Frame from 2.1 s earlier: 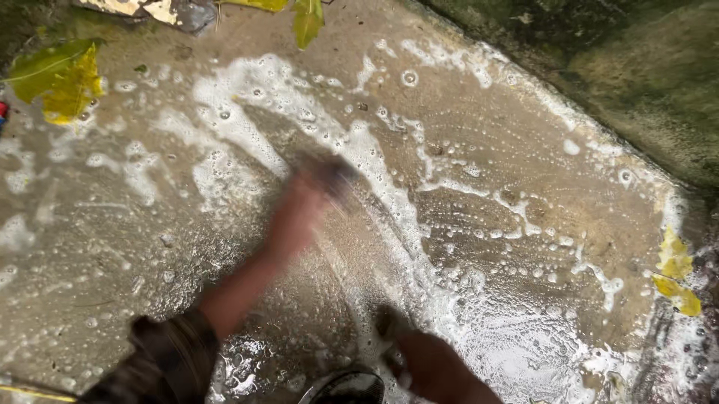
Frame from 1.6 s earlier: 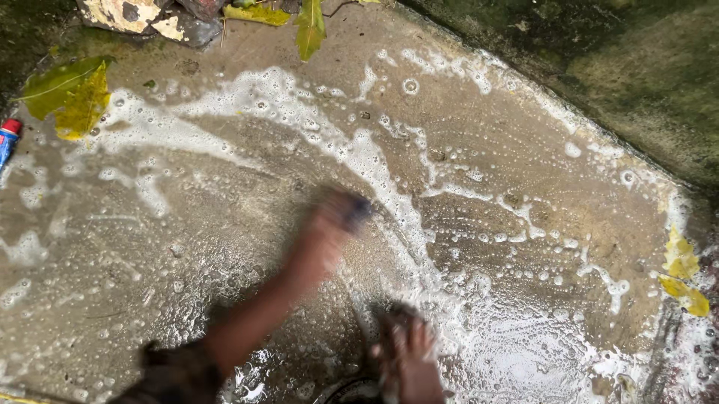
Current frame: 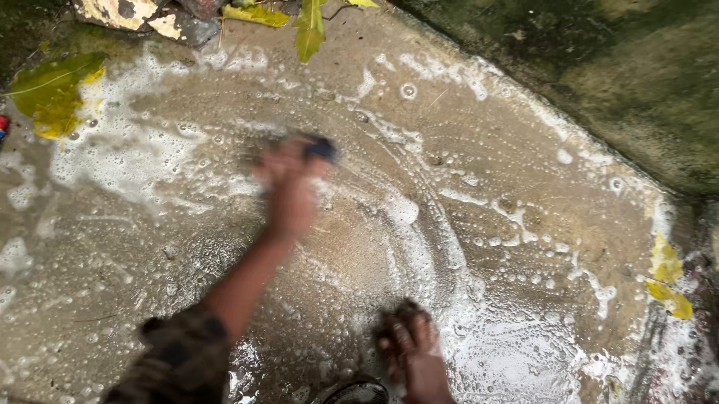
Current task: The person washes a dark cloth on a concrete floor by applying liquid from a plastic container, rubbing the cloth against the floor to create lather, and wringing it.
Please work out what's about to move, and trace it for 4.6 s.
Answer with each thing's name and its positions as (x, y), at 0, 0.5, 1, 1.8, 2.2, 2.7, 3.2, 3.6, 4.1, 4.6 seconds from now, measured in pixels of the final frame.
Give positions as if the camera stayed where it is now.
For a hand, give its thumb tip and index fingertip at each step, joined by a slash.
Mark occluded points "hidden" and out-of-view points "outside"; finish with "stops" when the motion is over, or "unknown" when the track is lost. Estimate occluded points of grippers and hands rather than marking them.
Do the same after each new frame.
dark cloth: (317, 149) (219, 228) (527, 349) outside outside outside (399, 325) (396, 305) (356, 202) (322, 130)
left hand: (311, 167)/(313, 148) (227, 250)/(224, 240) (528, 363)/(527, 352) unknown
right hand: (393, 343)/(386, 318) (457, 368)/(456, 325) outside outside outside outside (524, 347)/(510, 310) (373, 307)/(376, 254) (380, 244)/(368, 224) (302, 168)/(332, 121)

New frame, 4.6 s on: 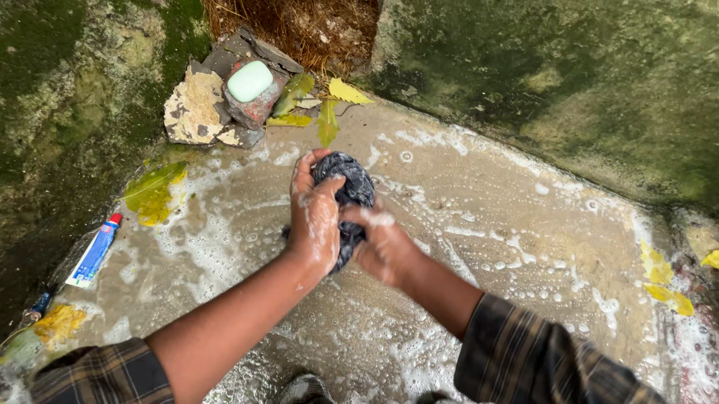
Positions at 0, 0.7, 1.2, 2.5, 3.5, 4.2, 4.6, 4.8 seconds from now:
dark cloth: (348, 193) (333, 269) (357, 219) (372, 250) (351, 270) (301, 275) (529, 203) (383, 219)
left hand: (344, 183)/(332, 155) (349, 262)/(369, 254) (366, 257)/(349, 175) (353, 251)/(355, 238) (306, 316)/(307, 306) (290, 254)/(288, 248) (285, 260)/(284, 253) (283, 259)/(282, 252)
right hand: (342, 217)/(351, 187) (358, 264)/(337, 234) (371, 222)/(351, 207) (368, 266)/(371, 261) (354, 270)/(369, 262) (322, 276)/(320, 260) (507, 210)/(537, 200) (381, 241)/(388, 224)

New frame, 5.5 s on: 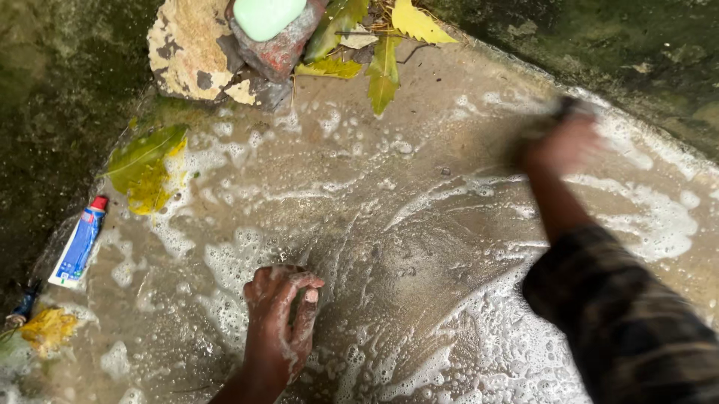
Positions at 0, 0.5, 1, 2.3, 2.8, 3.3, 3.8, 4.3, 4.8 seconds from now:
dark cloth: (565, 113) (345, 243) (525, 187) (302, 247) (467, 274) (480, 289) outside outside outside
left hand: (316, 290)/(318, 282) (328, 290)/(324, 271) (328, 309)/(319, 288) (131, 383)/(149, 356) (195, 364)/(192, 346) (276, 357)/(280, 342) outside unknown
right hand: (541, 124)/(560, 95) (362, 264)/(363, 249) (514, 207)/(543, 189) (326, 280)/(327, 257) (461, 302)/(481, 272) (482, 308)/(495, 273) outside unknown

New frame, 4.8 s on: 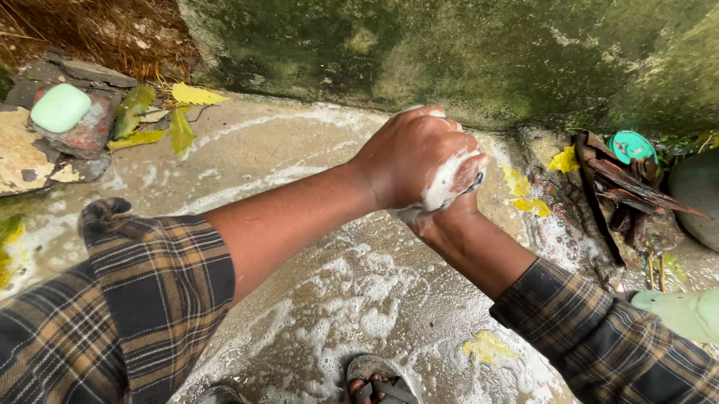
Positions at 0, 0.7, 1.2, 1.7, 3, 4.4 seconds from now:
dark cloth: (474, 180) (398, 212) (408, 240) (412, 249) (349, 268) (334, 291)
left hand: (480, 166)/(469, 155) (420, 199)/(388, 192) (393, 230)/(394, 216) (352, 181)/(357, 188) (374, 232)/(362, 237) (352, 234)/(353, 249)
right hand: (461, 133)/(413, 134) (404, 192)/(393, 207) (400, 222)/(393, 234) (415, 226)/(408, 221) (372, 249)/(373, 234) (363, 273)/(358, 261)

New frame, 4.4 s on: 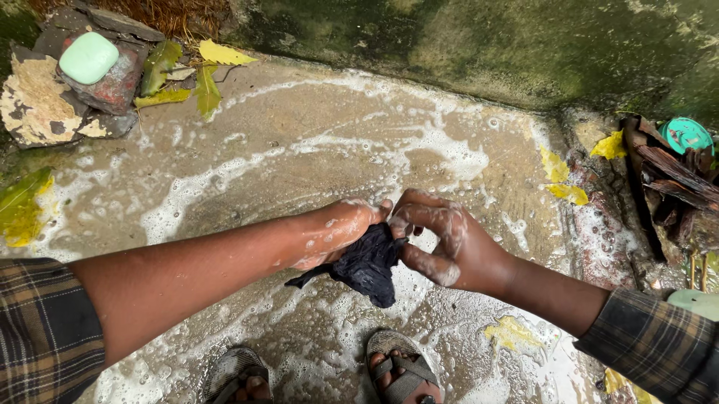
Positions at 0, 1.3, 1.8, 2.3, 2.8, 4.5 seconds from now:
dark cloth: (365, 265) (359, 281) (372, 239) (371, 202) (425, 221) (441, 226)
left hand: (385, 208)/(383, 224) (376, 248)/(372, 250) (339, 211)/(335, 201) (353, 163)/(334, 147) (286, 189)/(284, 183) (330, 313)/(334, 312)
right hand: (399, 249)/(394, 236) (407, 263)/(398, 258) (435, 226)/(421, 217) (466, 168)/(464, 197) (485, 239)/(469, 253) (480, 219)/(471, 208)

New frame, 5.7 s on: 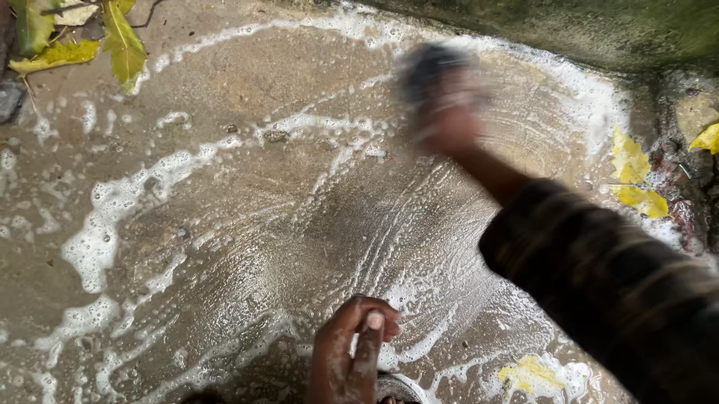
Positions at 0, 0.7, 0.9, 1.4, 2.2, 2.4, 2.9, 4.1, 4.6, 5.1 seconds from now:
dark cloth: (433, 74) (582, 114) (473, 183) (487, 175) (258, 132) (451, 51) (372, 113) (307, 217) (216, 136) (261, 44)
left hand: (377, 313)/(393, 319) (417, 321)/(432, 331) (427, 379)/(426, 361) (186, 322)/(209, 293) (234, 270)/(245, 243) (211, 275)/(229, 242) (198, 281)/(211, 255) (151, 261)/(159, 234) (125, 245)/(127, 221) (126, 240)/(129, 215)
right hand: (431, 116)/(432, 112) (547, 159)/(578, 130) (438, 230)/(441, 201) (519, 192)/(512, 168) (313, 135)/(312, 115) (464, 94)/(485, 77) (312, 208)/(307, 177) (331, 242)/(313, 225) (234, 206)/(232, 173) (285, 93)/(286, 75)

